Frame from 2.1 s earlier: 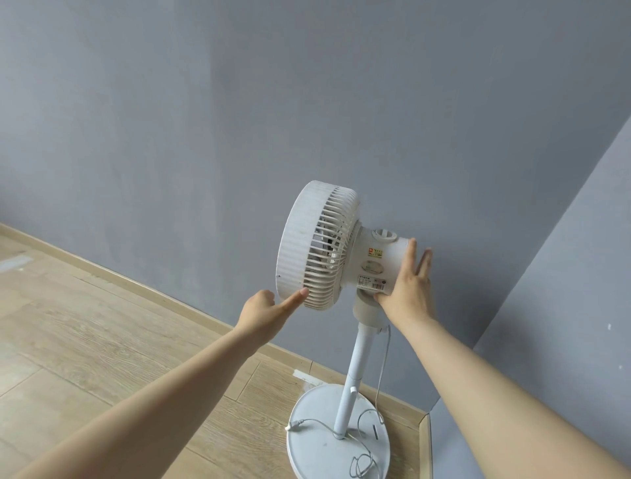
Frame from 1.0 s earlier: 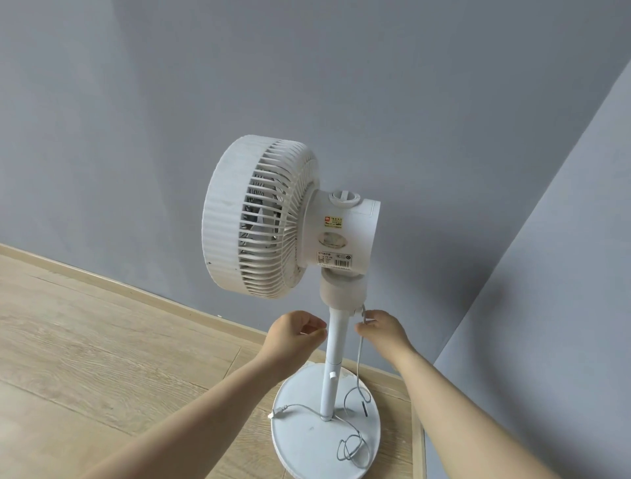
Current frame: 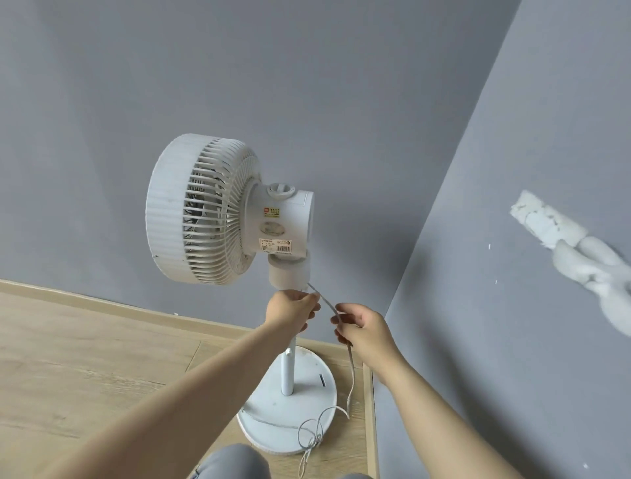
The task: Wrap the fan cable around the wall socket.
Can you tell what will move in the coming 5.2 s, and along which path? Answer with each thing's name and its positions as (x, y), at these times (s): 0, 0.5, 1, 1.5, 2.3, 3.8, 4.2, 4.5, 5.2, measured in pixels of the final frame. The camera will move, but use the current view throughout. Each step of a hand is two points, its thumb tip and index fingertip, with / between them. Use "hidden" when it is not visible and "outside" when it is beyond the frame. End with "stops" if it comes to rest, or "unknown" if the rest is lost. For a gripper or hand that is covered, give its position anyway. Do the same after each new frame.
white fan power cable: (350, 405) (342, 409) (365, 414) (390, 411) (389, 422) (392, 418) (384, 402) (346, 384) (308, 381)
left hand: (316, 292)/(318, 302) (323, 296)/(327, 297) (324, 289)/(325, 289) (353, 301)/(354, 308) (384, 303)/(379, 311) (314, 310)/(308, 317) (304, 289)/(269, 275) (305, 266)/(289, 257) (312, 269)/(296, 254)
right hand: (341, 324)/(335, 304) (342, 330)/(339, 307) (355, 345)/(349, 358) (369, 328)/(359, 344) (406, 334)/(396, 345) (415, 324)/(414, 343) (356, 327)/(353, 337) (306, 323)/(316, 316) (291, 317)/(293, 310)

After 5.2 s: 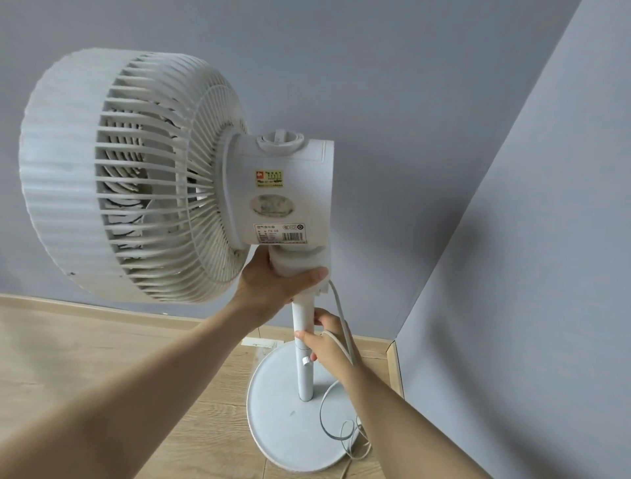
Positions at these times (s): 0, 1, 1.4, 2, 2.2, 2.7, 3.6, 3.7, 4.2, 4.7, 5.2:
white pedestal fan: (260, 207) (336, 209) (340, 233) stops
white fan power cable: (327, 393) (426, 425) outside outside outside outside hidden hidden hidden hidden hidden
left hand: (326, 275)/(299, 248) (397, 272)/(359, 263) (405, 321)/(373, 341) (467, 415)/(470, 404) (463, 382)/(460, 414) (464, 303)/(463, 313) outside outside outside outside outside
right hand: (300, 330)/(302, 317) (395, 348)/(391, 352) (459, 381)/(459, 399) (557, 451)/(514, 442) (576, 438)/(537, 441) (579, 469)/(572, 460) unknown

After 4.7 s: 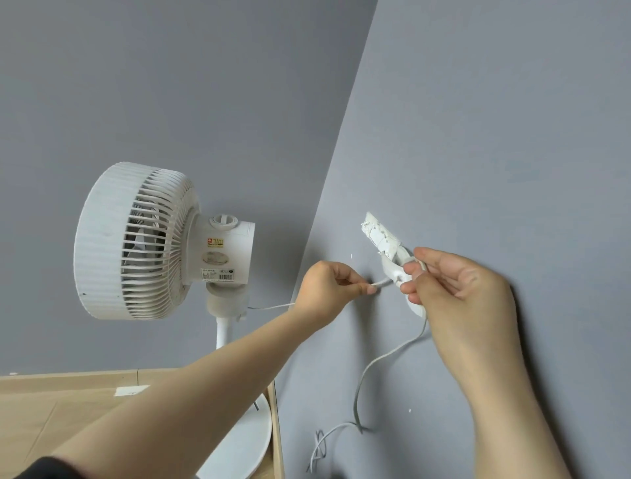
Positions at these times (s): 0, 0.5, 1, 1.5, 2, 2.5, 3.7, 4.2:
white fan power cable: (402, 346) (430, 396) (411, 406) (373, 369) (336, 329) (314, 321) (293, 268) (316, 251)
left hand: (378, 290)/(369, 293) (359, 282)/(355, 273) (351, 344)/(350, 341) (344, 356)/(346, 360) (319, 341)/(306, 324) (285, 336)/(290, 350) (243, 338)/(255, 359) (260, 329)/(269, 351)
right hand: (413, 262)/(409, 253) (424, 330)/(417, 289) (408, 355)/(427, 306) (379, 344)/(397, 312) (381, 323)/(373, 301) (333, 349)/(327, 327) (329, 244)/(326, 250) (368, 213)/(361, 217)

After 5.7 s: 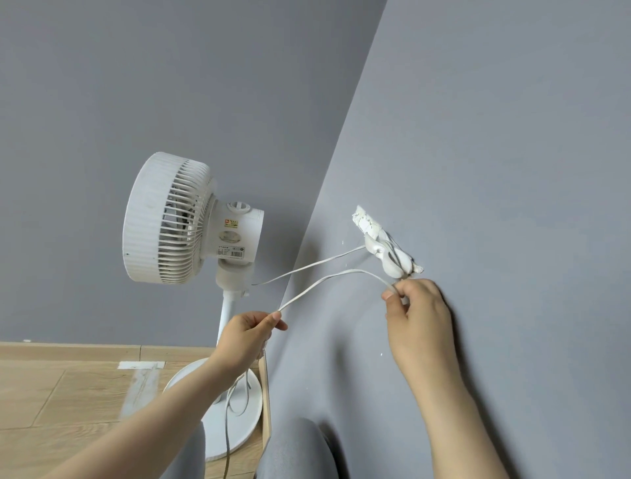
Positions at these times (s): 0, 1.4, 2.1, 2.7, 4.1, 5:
white fan power cable: (350, 271) (330, 299) (288, 302) (304, 243) (353, 226) (354, 280)
left hand: (276, 311)/(283, 329) (278, 317)/(277, 324) (271, 325)/(275, 324) (273, 327)/(276, 332) (286, 316)/(291, 320) (265, 335)/(269, 341)
right hand: (392, 291)/(386, 296) (351, 295)/(346, 275) (300, 298)/(295, 300) (319, 233)/(320, 238) (401, 184)/(399, 187) (410, 270)/(401, 269)

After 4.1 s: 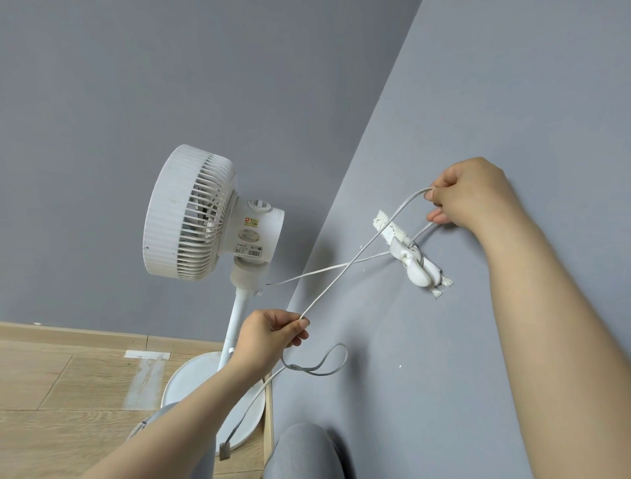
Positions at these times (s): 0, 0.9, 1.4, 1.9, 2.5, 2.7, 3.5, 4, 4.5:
white fan power cable: (380, 233) (379, 289) (367, 304) (351, 308) (340, 302) (335, 296) (309, 304) (283, 307) (289, 268)
left hand: (304, 321)/(310, 325) (282, 339)/(285, 345) (276, 334)/(280, 343) (270, 337)/(273, 343) (274, 338)/(273, 346) (268, 333)/(270, 338) (260, 320)/(263, 326) (256, 325)/(258, 332) (250, 323)/(252, 327)
right hand: (434, 193)/(431, 196) (441, 284)/(431, 282) (413, 318)/(408, 309) (384, 318)/(382, 311) (362, 299)/(360, 286) (362, 292)/(357, 274) (306, 304)/(298, 286) (292, 305)/(288, 306) (301, 262)/(302, 264)

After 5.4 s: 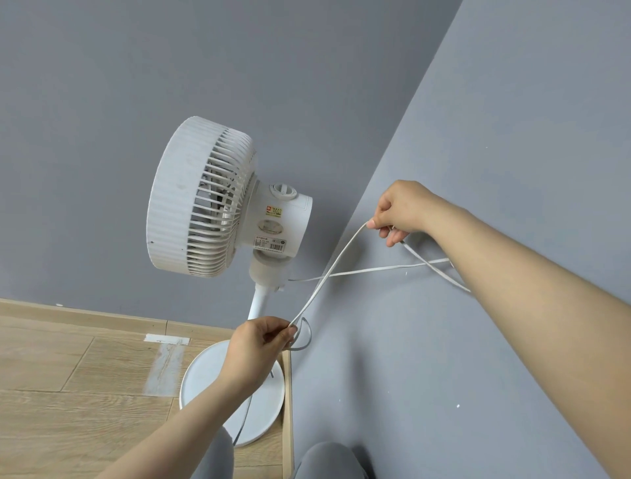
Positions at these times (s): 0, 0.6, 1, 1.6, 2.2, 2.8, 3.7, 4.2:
white fan power cable: (347, 246) (384, 234) (412, 231) (453, 281) (428, 322) (395, 314) (373, 316) (342, 319)
left hand: (292, 326)/(295, 340) (321, 317)/(325, 330) (332, 319)/(339, 329) (344, 339)/(354, 349) (319, 357)/(327, 365) (305, 356)/(313, 360) (305, 344)/(304, 350) (294, 336)/(290, 346)
right hand: (369, 225)/(379, 230) (417, 205)/(422, 201) (469, 186)/(473, 184) (567, 258)/(567, 265) (499, 347)/(500, 353) (445, 337)/(438, 335) (420, 318)/(417, 294) (354, 320)/(341, 301)

